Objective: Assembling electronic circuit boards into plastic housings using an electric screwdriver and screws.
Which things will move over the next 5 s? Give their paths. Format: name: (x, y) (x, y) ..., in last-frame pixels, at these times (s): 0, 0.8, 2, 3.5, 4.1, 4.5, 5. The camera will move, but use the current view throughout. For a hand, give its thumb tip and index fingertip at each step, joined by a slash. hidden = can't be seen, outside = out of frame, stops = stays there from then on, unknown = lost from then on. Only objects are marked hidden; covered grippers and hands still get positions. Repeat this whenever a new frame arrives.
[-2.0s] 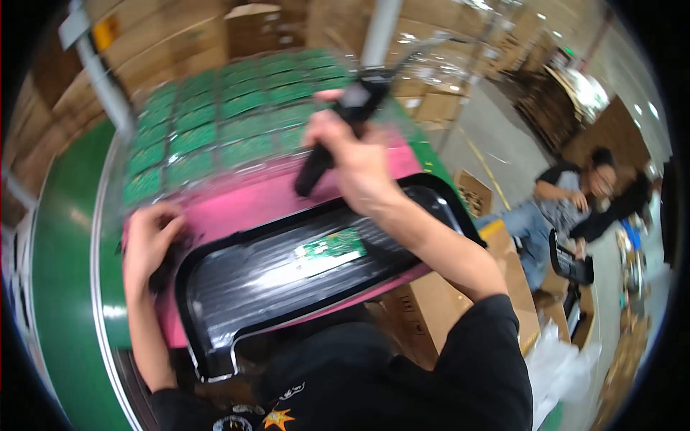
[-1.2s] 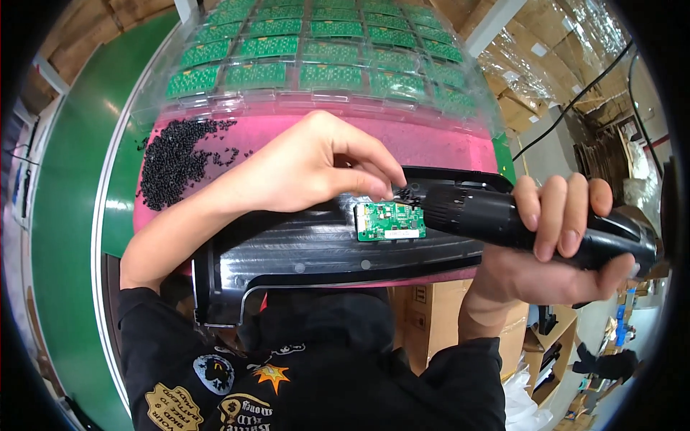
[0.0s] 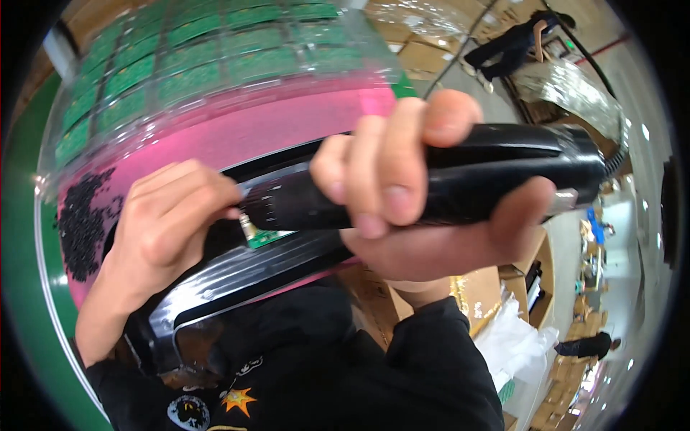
black electric screwdriver: (431, 178) (426, 125) (359, 119) (317, 165) (244, 160) (282, 177) (377, 197)
left hand: (226, 210)/(231, 194) (248, 236)/(246, 220) (218, 244)/(241, 225) (220, 197)/(216, 186) (222, 180)/(211, 168) (230, 196)/(224, 179) (245, 216)/(242, 199)
right hand: (570, 202)/(455, 96) (502, 92)/(401, 82) (415, 79)/(337, 90) (533, 121)/(339, 58) (250, 131)/(231, 129) (420, 143)/(273, 120) (588, 233)/(501, 134)

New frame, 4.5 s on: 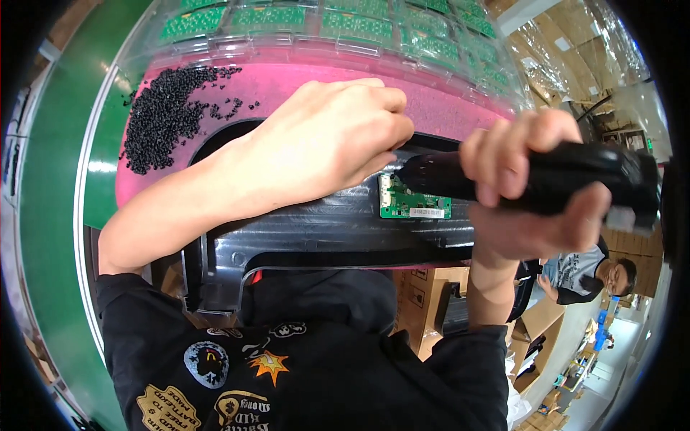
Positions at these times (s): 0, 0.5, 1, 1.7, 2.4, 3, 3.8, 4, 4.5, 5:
black electric screwdriver: (528, 178) (551, 221) (533, 227) (523, 221) (553, 245) (562, 218) (552, 210) (553, 207) (528, 147) (512, 136)
black plastic housing: (356, 215) (356, 215) (356, 215) (356, 215) (356, 215) (356, 215) (356, 215) (356, 215) (360, 200) (343, 173)
green circuit board: (415, 198) (415, 198) (415, 198) (415, 198) (415, 198) (415, 198) (415, 198) (415, 198) (419, 202) (369, 176)
left hand: (388, 155)/(390, 137) (405, 182)/(412, 165) (407, 141)/(409, 136) (399, 158)/(391, 146) (399, 201)/(422, 181) (387, 177)/(402, 161) (379, 183)/(397, 165) (390, 179)/(405, 160) (267, 144)/(270, 116) (114, 209)/(92, 185)
right hand: (622, 210)/(542, 134) (645, 289)/(632, 219) (620, 280)/(570, 202) (576, 288)/(498, 181) (630, 334)/(625, 250) (620, 239)/(571, 182) (613, 251)/(575, 192) (604, 246)/(564, 185) (571, 127)/(558, 119) (617, 266)/(621, 247)

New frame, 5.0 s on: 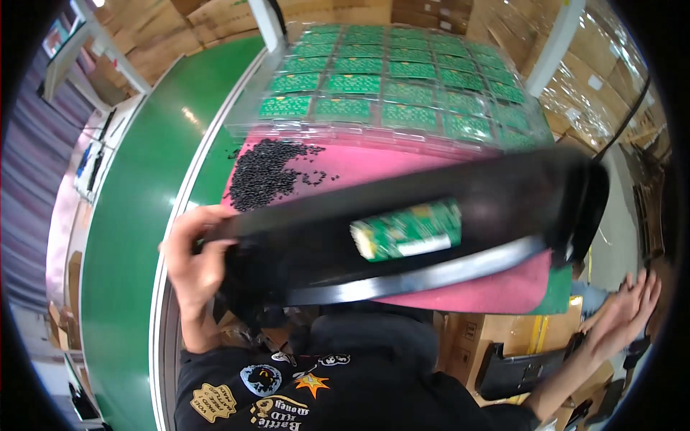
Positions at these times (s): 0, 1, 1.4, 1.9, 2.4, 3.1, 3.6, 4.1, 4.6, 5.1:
black electric screwdriver: (534, 193) (504, 181) (504, 181) (504, 181) (504, 181) (504, 181) (504, 181) (504, 181) (504, 181) (513, 175)
black plastic housing: (394, 232) (115, 230) (123, 247) stops
green circuit board: (406, 231) (107, 231) (116, 247) stops
black plastic housing: (522, 372) (574, 306) (588, 279) (409, 257) (399, 254) (415, 266) stops
green circuit board: hidden hidden hidden hidden hidden (478, 181) (452, 249) stops
left hand: (224, 230)/(215, 209) (147, 223)/(130, 213) (331, 161)/(345, 148) (378, 214)/(378, 196) (374, 208)/(371, 193) (422, 218)/(438, 162) (408, 262)/(425, 226) (408, 264)/(424, 228) (335, 161)/(336, 148) (331, 175)/(336, 167)
right hand: (649, 294)/(655, 275) (572, 312)/(577, 311) (568, 339)/(575, 326) (442, 258)/(441, 240) (361, 89)/(356, 50) (489, 204)/(515, 132) (477, 272)/(484, 235) (476, 274)/(482, 237) (544, 230)/(565, 197) (545, 155)/(554, 149)

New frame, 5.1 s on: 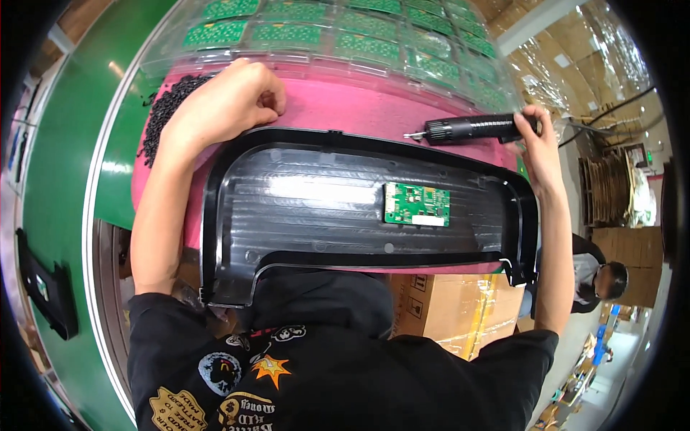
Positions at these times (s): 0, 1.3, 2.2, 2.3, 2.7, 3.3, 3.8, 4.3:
black electric screwdriver: (478, 128) (572, 253) (566, 233) (563, 229) (556, 226) (549, 183) (538, 168) (537, 237)
left hand: (270, 113)/(276, 103) (440, 209)/(449, 192) (428, 207)/(442, 178) (424, 201)/(436, 171) (390, 189)/(414, 183) (397, 219)/(396, 200) (386, 213)/(390, 194) (416, 214)/(414, 197)
right hand: (518, 116)/(526, 112) (619, 338)/(631, 257) (632, 289)/(619, 209) (630, 288)/(617, 197) (624, 290)/(604, 197) (588, 177)/(540, 146) (570, 162)/(524, 139) (614, 308)/(610, 238)

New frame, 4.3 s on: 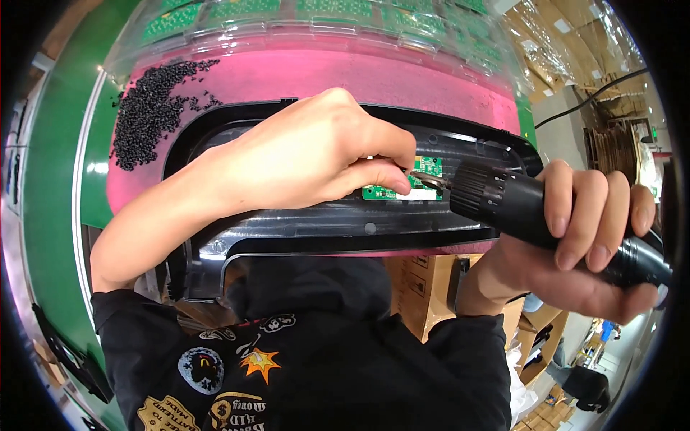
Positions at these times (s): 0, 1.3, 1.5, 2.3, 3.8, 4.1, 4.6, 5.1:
black electric screwdriver: (550, 219) (486, 96) (490, 83) (514, 201) (493, 197) (507, 200) (499, 195) (519, 201)
left hand: (396, 187)/(393, 167) (362, 126)/(365, 114) (359, 126)/(356, 117) (356, 169)/(356, 151) (378, 150)/(358, 136) (376, 153)/(355, 137) (371, 157)/(363, 136) (358, 176)/(352, 158)
right hand: (638, 316)/(639, 222) (543, 83)/(438, 60) (529, 74)/(427, 54) (616, 297)/(549, 150) (558, 305)/(481, 148) (596, 274)/(514, 147) (548, 281)/(465, 138) (557, 268)/(463, 133)

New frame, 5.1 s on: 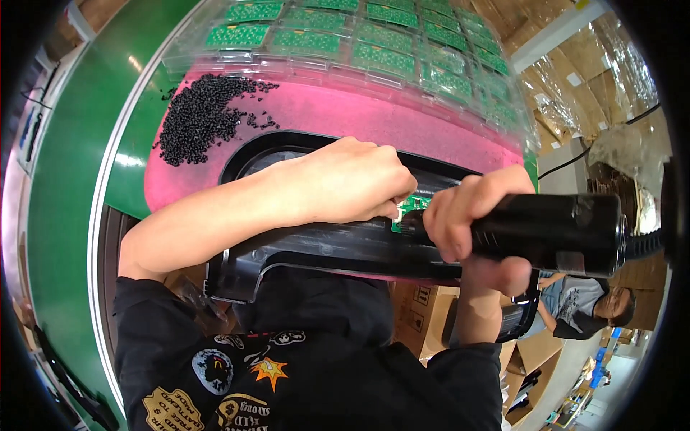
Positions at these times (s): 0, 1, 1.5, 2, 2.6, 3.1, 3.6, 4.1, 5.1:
black electric screwdriver: (517, 228) (535, 250) (566, 253) (558, 230) (556, 251) (553, 234) (536, 173) (489, 145) (489, 145)
black plastic housing: (367, 224) (367, 224) (367, 224) (367, 224) (367, 224) (367, 224) (367, 224) (396, 234) (44, 185)
green circuit board: (415, 211) (415, 211) (415, 211) (415, 211) (415, 211) (415, 211) (415, 211) (436, 231) (41, 187)
left hand: (389, 210)/(385, 194) (397, 228)/(396, 210) (420, 121)/(453, 87) (345, 197)/(378, 38) unknown
right hand: (540, 263)/(484, 184) (586, 325)/(558, 226) (616, 297)/(586, 221) (594, 239)/(549, 192) (568, 264)/(537, 223) (565, 248)/(531, 205) (571, 169)/(557, 159) (467, 352)/(482, 362) (531, 253)/(544, 262)

